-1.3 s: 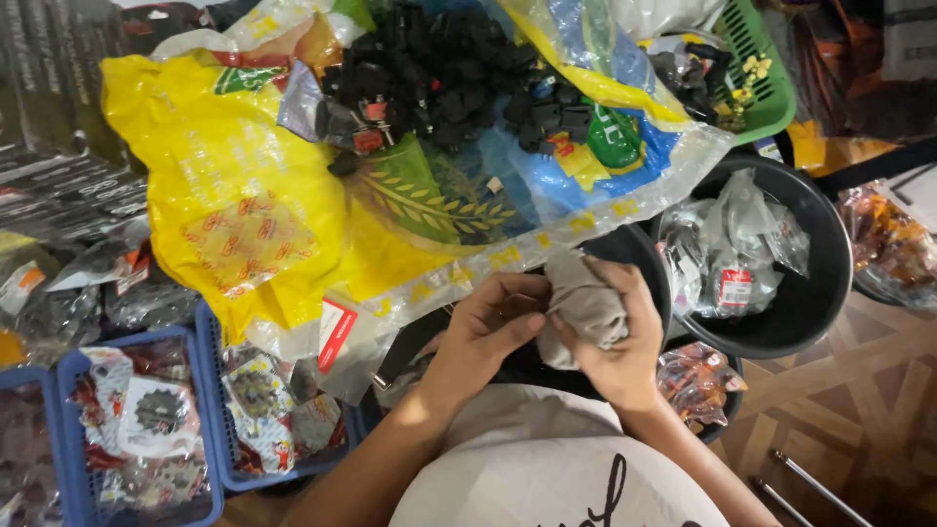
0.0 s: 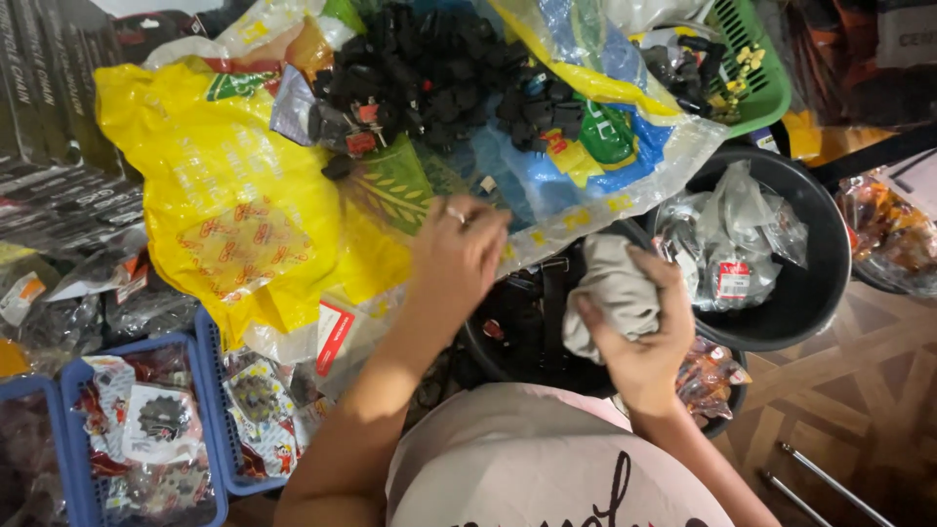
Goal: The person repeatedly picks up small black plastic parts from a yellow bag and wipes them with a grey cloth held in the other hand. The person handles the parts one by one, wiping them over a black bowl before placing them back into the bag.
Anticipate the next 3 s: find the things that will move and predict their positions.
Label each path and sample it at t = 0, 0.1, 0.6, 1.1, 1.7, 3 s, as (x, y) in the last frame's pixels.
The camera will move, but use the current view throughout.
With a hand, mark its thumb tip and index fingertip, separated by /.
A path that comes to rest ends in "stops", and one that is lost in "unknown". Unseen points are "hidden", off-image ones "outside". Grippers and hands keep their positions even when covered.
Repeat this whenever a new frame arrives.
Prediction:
grey cloth: (611, 297) (608, 301) (611, 298) (596, 310) (595, 304) (582, 324)
small black plastic part: hidden hidden hidden (421, 126) (539, 290) (522, 310)
left hand: (505, 230)/(508, 219) (500, 196)/(500, 189) (486, 190)/(478, 185) (463, 156)/(444, 143) (537, 304)/(536, 284) (530, 328)/(516, 284)
right hand: (571, 300)/(629, 254) (570, 305)/(625, 259) (576, 301)/(629, 255) (559, 316)/(607, 270) (556, 315)/(611, 266) (557, 353)/(574, 289)

